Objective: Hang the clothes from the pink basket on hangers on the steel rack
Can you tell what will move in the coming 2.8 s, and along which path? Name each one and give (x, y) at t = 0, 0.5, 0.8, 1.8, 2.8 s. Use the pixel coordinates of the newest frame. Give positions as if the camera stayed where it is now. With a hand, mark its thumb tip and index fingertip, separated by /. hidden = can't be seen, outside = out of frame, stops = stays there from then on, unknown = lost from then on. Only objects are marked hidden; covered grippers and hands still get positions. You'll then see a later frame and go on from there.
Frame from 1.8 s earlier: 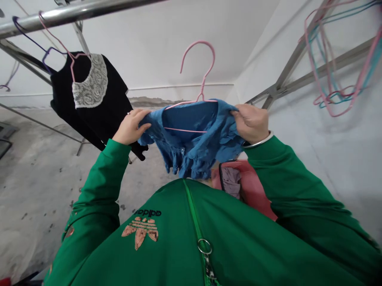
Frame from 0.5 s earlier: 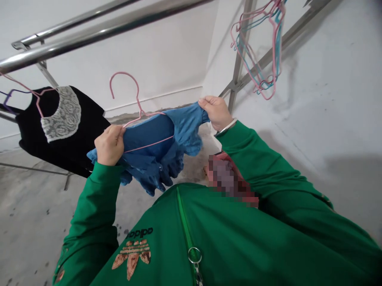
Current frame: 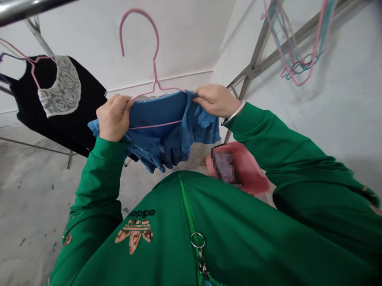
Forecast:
blue ruffled blouse: (164, 137) (178, 130) (178, 126) (174, 138) (95, 119)
pink wire hanger: (156, 91) (177, 82) (188, 76) (152, 88) (45, 52)
left hand: (131, 101)/(132, 105) (125, 114)/(126, 114) (109, 97)/(114, 95) (115, 105)/(116, 97) (120, 169)/(122, 164)
right hand: (190, 101)/(192, 101) (217, 85)/(213, 92) (223, 84)/(219, 90) (194, 110)/(190, 115) (77, 83)/(85, 90)

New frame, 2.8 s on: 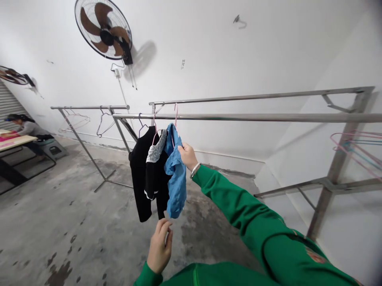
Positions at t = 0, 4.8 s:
blue ruffled blouse: (175, 171) (176, 158)
right hand: (179, 146)/(181, 151) (310, 252)/(307, 252)

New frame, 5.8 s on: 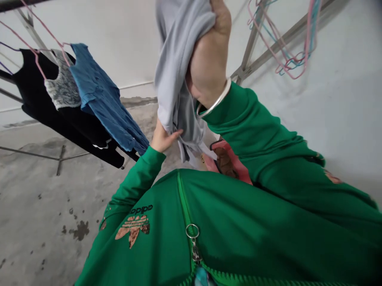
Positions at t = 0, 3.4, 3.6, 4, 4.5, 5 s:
light grey shirt: (178, 79) (147, 165) (147, 157) (171, 153) (174, 153) (175, 151)
left hand: (180, 132)/(169, 116) (110, 144)/(110, 138) (120, 139)/(114, 136) (149, 143)/(140, 140) (163, 136)/(158, 140) (161, 132)/(158, 137)

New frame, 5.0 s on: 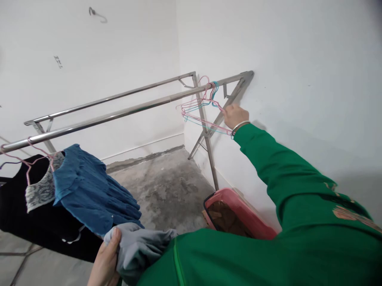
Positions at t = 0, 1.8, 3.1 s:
light grey shirt: (142, 248) (150, 208) hidden
pink wire hanger: (208, 108) (174, 192) (176, 189)
left hand: (124, 228)/(127, 227) (141, 184)/(133, 192) unknown
right hand: (223, 113)/(226, 113) (176, 190)/(177, 193) (176, 185)/(179, 189)

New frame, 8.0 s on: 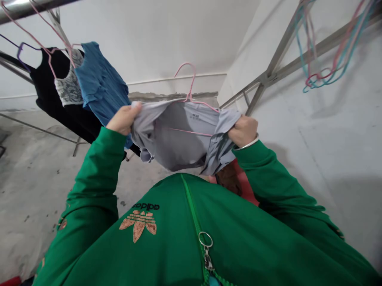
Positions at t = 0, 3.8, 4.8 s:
light grey shirt: (182, 137) (180, 138) (192, 145)
pink wire hanger: (188, 105) (180, 115) (141, 91)
left hand: (147, 107)/(147, 118) (152, 121)/(153, 125) (155, 140)/(156, 132)
right hand: (227, 123)/(224, 122) (249, 126)/(242, 131) (202, 134)/(201, 138)

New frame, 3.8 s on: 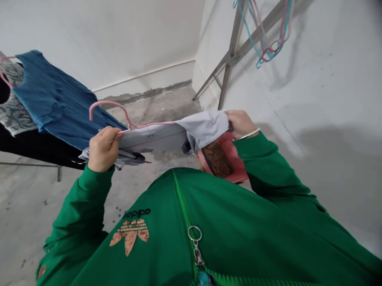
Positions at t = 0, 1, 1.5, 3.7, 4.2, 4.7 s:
light grey shirt: (164, 137) (177, 141) (140, 125) (103, 122) stops
pink wire hanger: (134, 130) (84, 111) outside hidden hidden (15, 42)
khaki garment: (217, 159) hidden hidden hidden (234, 159) (166, 144)
left hand: (122, 133)/(126, 136) (133, 149)/(132, 141) (135, 177)/(138, 173) (194, 183)/(194, 185) unknown
right hand: (222, 112)/(217, 119) (176, 134)/(179, 137) (93, 98)/(102, 101) unknown

